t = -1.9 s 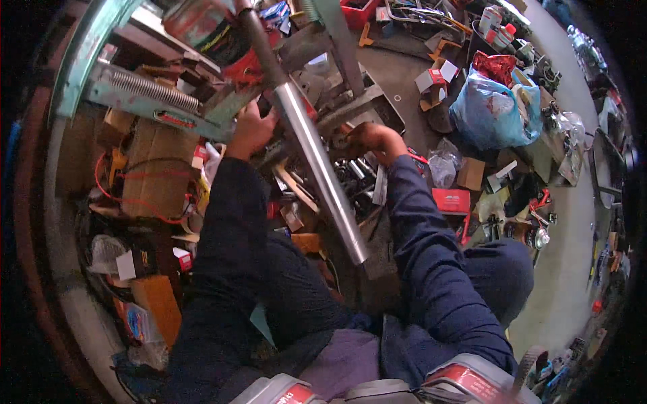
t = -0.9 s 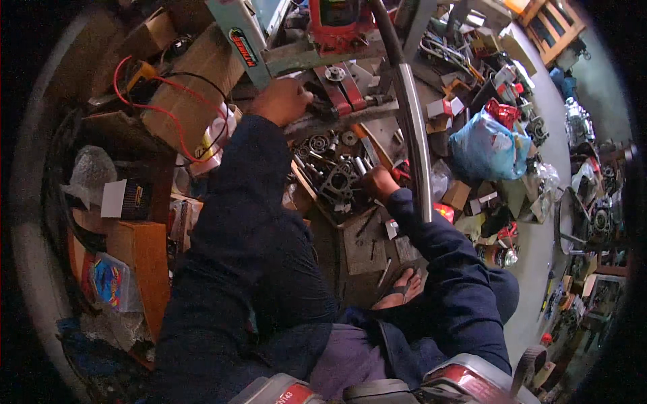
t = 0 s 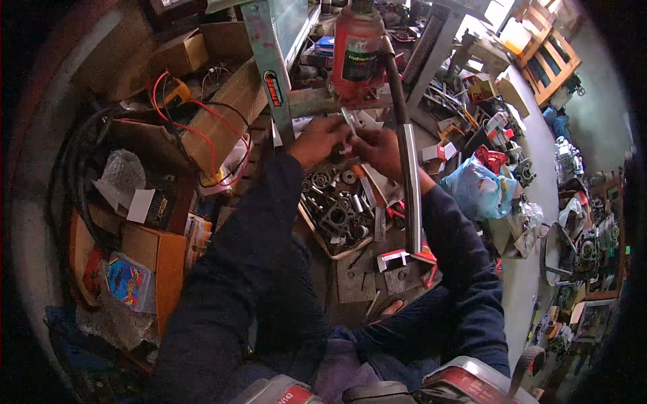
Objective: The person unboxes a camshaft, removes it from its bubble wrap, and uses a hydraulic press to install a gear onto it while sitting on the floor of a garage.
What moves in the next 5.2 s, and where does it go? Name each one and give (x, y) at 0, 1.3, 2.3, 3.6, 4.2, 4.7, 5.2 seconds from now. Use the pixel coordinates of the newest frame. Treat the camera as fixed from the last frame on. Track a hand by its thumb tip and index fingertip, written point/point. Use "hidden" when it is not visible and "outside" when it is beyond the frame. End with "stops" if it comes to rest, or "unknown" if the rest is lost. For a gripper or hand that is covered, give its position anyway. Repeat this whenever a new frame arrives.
left hand: (350, 135)/(354, 133) (339, 112)/(337, 109) (339, 111)/(338, 109) (324, 100)/(320, 112) (325, 110)/(326, 114) (330, 130)/(329, 123) (314, 135)/(314, 130)
right hand: (350, 135)/(346, 141) (358, 94)/(368, 87) (351, 92)/(360, 87) (367, 211)/(371, 207) (322, 231)/(343, 200) (350, 186)/(347, 184) (343, 183)/(343, 181)

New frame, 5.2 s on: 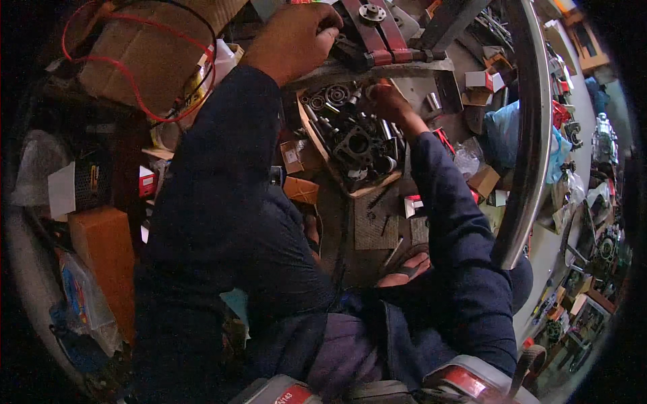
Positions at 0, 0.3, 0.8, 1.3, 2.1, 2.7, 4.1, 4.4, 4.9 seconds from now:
long steel press lever: (534, 116) (534, 116) (534, 116) (534, 116) (534, 116) (534, 116) hidden (566, 75) (548, 108)
camshaft with round silver flange: (372, 13) (372, 13) (391, 13) (382, 7) (391, 15) stops
left hand: (344, 29)/(343, 22) (351, 18)/(333, 4) (390, 22)/outside (392, 17)/outside (387, 24)/outside (400, 18)/(388, 6) outside outside outside
right hand: (376, 100)/(376, 98) (410, 127)/(402, 119) (430, 18)/(433, 9) (404, 9)/outside (433, 14)/(439, 4) (522, 212)/(537, 192) unknown

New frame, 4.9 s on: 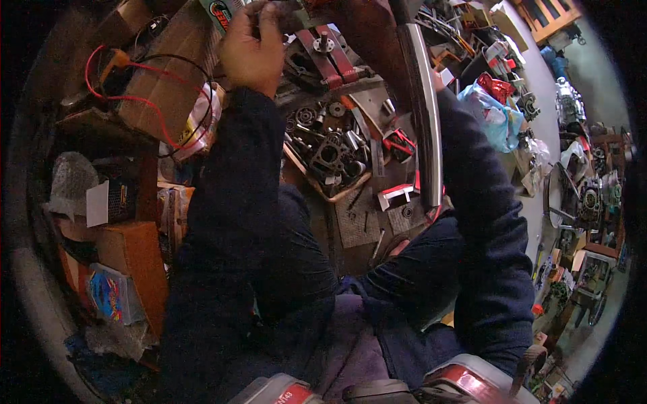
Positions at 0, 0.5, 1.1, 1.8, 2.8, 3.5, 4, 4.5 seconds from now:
left hand: (271, 8)/(264, 7) (257, 8)/(258, 12) (264, 8)/(264, 10) (271, 8)/(272, 26) (272, 0)/(278, 11) (277, 2)/(283, 13) (276, 6)/(278, 18) (274, 6)/(275, 18)
right hand: (381, 38)/(381, 23) (365, 31)/(366, 20) (341, 17)/(345, 10) (381, 129)/(382, 126) (342, 164)/(344, 161) (353, 151)/(346, 148) (355, 153)/(337, 154) (345, 144)/(353, 132)

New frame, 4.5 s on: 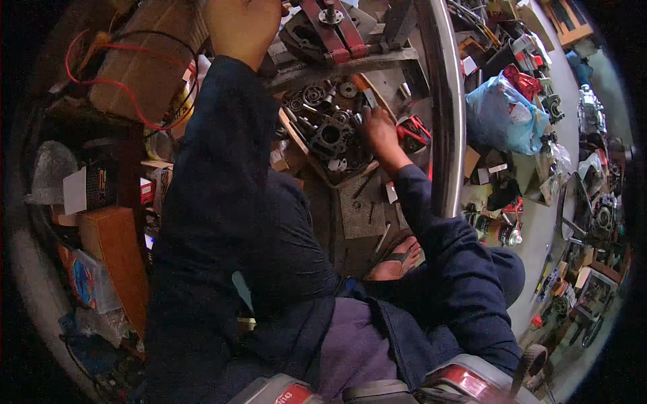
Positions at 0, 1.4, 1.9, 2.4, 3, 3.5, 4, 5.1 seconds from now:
long steel press lever: (448, 86) (448, 86) (504, 76) (581, 74) (550, 67) (452, 61) stops
left hand: outside outside outside outside outside (337, 20)/(322, 8) (323, 15)/(315, 12) (352, 143)/(350, 142)
right hand: (356, 127)/(366, 115) (419, 120)/(422, 93) (504, 166)/(531, 141) (505, 157)/(523, 123) (534, 164)/(579, 143) (383, 154)/(386, 126) (331, 174)/(336, 167) (335, 1)/outside

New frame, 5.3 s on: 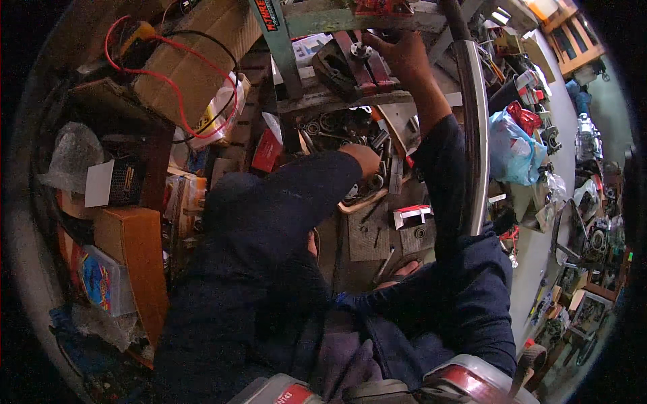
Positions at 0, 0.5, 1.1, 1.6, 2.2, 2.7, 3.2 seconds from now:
long steel press lever: (472, 101) (472, 101) (472, 101) (472, 101) (479, 83) (477, 76) (481, 70)
left hand: (362, 173)/(361, 170) (355, 57)/(345, 50) (370, 46)/(358, 41) (371, 50)/(363, 40) (371, 53)/(366, 41) (369, 53)/(362, 39) (368, 53)/(362, 38)
right hand: (367, 36)/(374, 24) (362, 41)/(371, 26) (376, 40)/(377, 30) (442, 154)/(468, 131) (496, 200)/(503, 182) (484, 198)/(490, 182) (485, 201)/(488, 189)

